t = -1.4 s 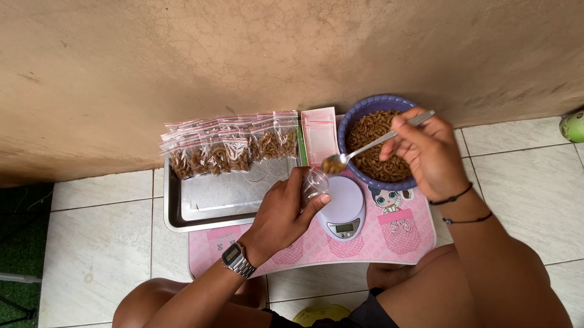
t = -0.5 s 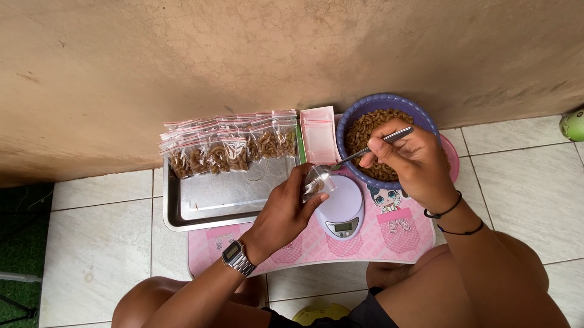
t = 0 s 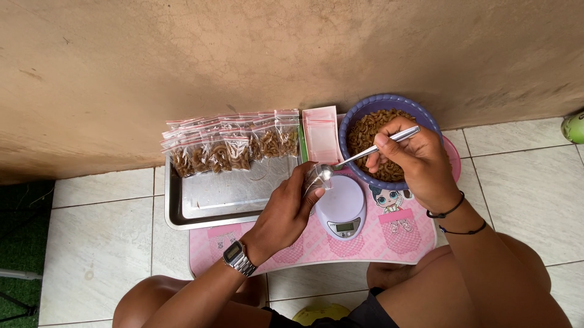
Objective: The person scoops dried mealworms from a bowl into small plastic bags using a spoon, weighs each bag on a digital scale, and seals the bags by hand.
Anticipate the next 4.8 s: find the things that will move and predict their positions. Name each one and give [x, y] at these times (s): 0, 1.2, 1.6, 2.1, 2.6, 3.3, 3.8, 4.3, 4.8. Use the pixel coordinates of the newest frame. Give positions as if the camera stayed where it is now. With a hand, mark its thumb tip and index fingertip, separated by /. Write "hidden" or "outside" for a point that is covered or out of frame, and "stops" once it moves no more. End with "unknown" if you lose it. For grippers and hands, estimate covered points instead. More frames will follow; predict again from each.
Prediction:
metal spoon: [367, 151] [379, 140] [432, 114] [378, 145] [383, 144] stops
small zip bag of mealworms: [317, 180] [312, 182] [311, 189] [312, 194] [317, 198] [318, 192] [316, 195] [322, 199] [321, 175]
left hand: [320, 190]/[316, 167] [324, 194]/[310, 171] [300, 171]/[307, 169] [303, 175]/[304, 183] [318, 184]/[316, 191] [321, 185]/[318, 191] [315, 184]/[313, 186] [321, 185]/[319, 187] [327, 193]/[309, 167]
right hand: [379, 137]/[376, 145] [408, 116]/[404, 120] [418, 117]/[414, 110] [379, 170]/[381, 157] [332, 192]/[331, 185] [330, 188]/[330, 190] [325, 186]/[325, 189] [330, 184]/[333, 193] [348, 157]/[343, 162]

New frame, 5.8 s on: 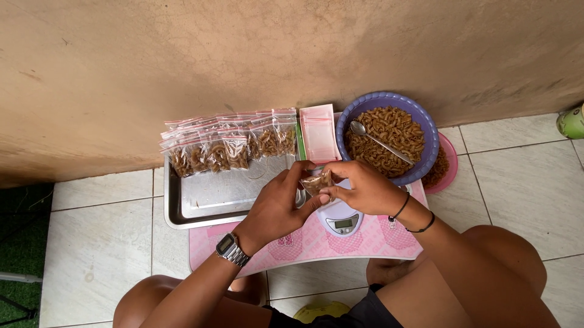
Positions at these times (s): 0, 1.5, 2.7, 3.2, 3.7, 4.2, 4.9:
small zip bag of mealworms: [317, 181] [331, 191] [328, 201] [325, 186] [311, 174] [303, 168] [263, 150]
left hand: [325, 198]/[314, 165] [313, 199]/[308, 180] [309, 213]/[310, 183] [326, 206]/[321, 201] [320, 190]/[309, 169] [305, 174]/[304, 176] [289, 215]/[282, 205]
right hand: [329, 191]/[325, 188] [340, 186]/[330, 170] [339, 206]/[332, 194] [324, 194]/[320, 158] [317, 178]/[316, 181] [306, 181]/[306, 175] [274, 155]/[273, 152]

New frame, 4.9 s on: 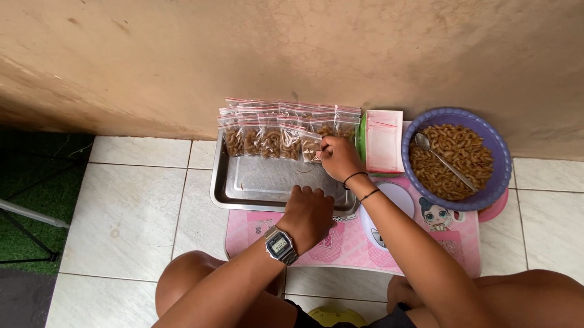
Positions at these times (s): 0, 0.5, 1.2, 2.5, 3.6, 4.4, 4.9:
small clear zip bag: hidden hidden hidden [374, 132] [430, 154] [414, 142] [414, 142]
left hand: [332, 221]/[324, 209] [329, 227]/[320, 214] [328, 230]/[318, 216] [345, 232]/[340, 213] [387, 185]/[388, 188] [394, 194]/[390, 200] [383, 190]/[383, 203]
right hand: [320, 156]/[319, 152] [318, 148]/[328, 144] [308, 152]/[307, 148] [371, 157]/[376, 154] [437, 148]/[424, 150] [396, 197]/[399, 196] [407, 196]/[398, 198]

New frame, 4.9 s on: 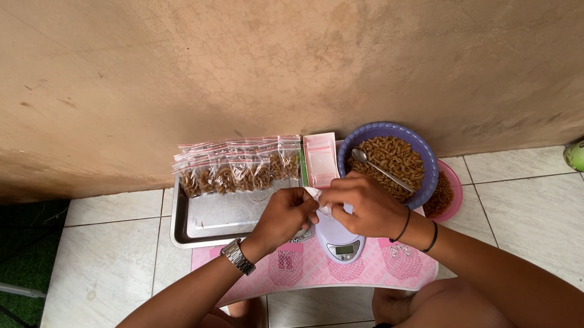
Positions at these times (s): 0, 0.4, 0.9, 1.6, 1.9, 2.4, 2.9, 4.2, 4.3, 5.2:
metal spoon: [381, 170] [381, 170] [381, 170] [381, 170] [375, 168] [377, 170] [405, 148] [382, 172] stops
small clear zip bag: [317, 200] [324, 198] [325, 199] [324, 204] [318, 204] [319, 209] [319, 213] stops
left hand: [313, 204]/[315, 215] [321, 211]/[317, 218] [335, 221]/[330, 181] [332, 221]/[328, 190] [327, 216]/[321, 192] [330, 224]/[326, 199] [329, 227]/[326, 202] [326, 229]/[325, 205] stops
right hand: [334, 206]/[325, 209] [333, 205]/[338, 213] [338, 207]/[333, 196] [333, 210]/[329, 204] [364, 165]/[361, 162] [394, 175]/[395, 178] [420, 166]/[419, 150] [398, 170]/[396, 175] [398, 169]/[396, 174] [398, 169]/[397, 170]

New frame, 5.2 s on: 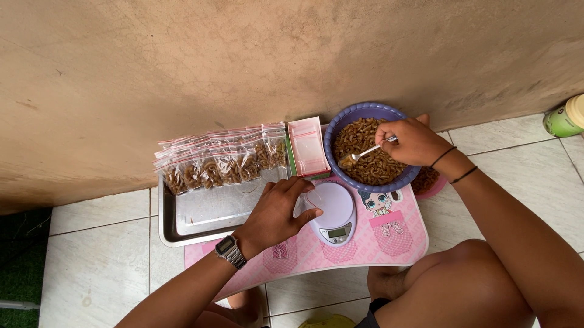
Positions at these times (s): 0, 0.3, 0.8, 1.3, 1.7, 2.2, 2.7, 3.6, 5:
metal spoon: [369, 150] [347, 168] [369, 139] [373, 151] [373, 148] [335, 168] [366, 140] [369, 147] [332, 163]
small clear zip bag: [309, 199] [306, 198] [304, 194] [305, 195] [306, 195] [308, 195] [307, 198] [308, 198] [301, 183]
left hand: [317, 213]/[313, 189] [322, 210]/[313, 191] [317, 204]/[310, 186] [317, 207]/[309, 184] [317, 208]/[309, 185] [320, 208]/[311, 189] [320, 210]/[313, 188] [320, 211]/[314, 188] [311, 193]/[307, 171]
right hand: [384, 145]/[383, 146] [366, 163]/[362, 161] [389, 138]/[387, 135] [389, 146]/[389, 150] [392, 142]/[394, 145] [355, 159]/[348, 156] [387, 137]/[383, 138] [388, 143]/[389, 143] [340, 163]/[320, 170]

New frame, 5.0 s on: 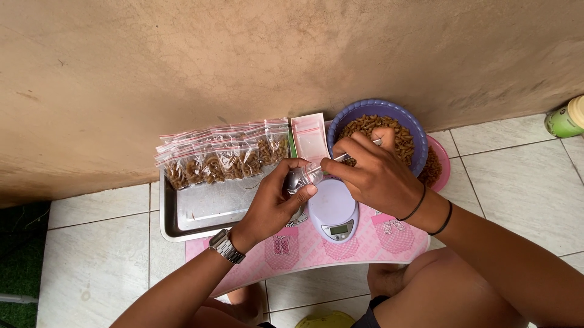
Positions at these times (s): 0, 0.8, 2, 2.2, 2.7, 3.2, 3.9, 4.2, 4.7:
metal spoon: [336, 159] [366, 138] [336, 172] [330, 173] [367, 148] [372, 156] [352, 165] [344, 153] [374, 144]
small clear zip bag: [304, 179] [307, 185] [308, 192] [306, 190] [306, 192] [307, 193] stops
left hand: [314, 189]/[310, 167] [317, 197]/[313, 178] [320, 199]/[316, 184] [309, 185]/[315, 179] [309, 188]/[313, 186] [317, 200]/[312, 189] [316, 198]/[315, 193] [312, 188]/[317, 189] [320, 202]/[315, 192]
right hand: [343, 160]/[323, 166] [387, 140]/[379, 138] [352, 170]/[348, 169] [344, 168]/[340, 167] [386, 139]/[388, 138] [388, 152]/[387, 155] [370, 162]/[371, 159] [366, 153]/[363, 146] [396, 142]/[394, 144]

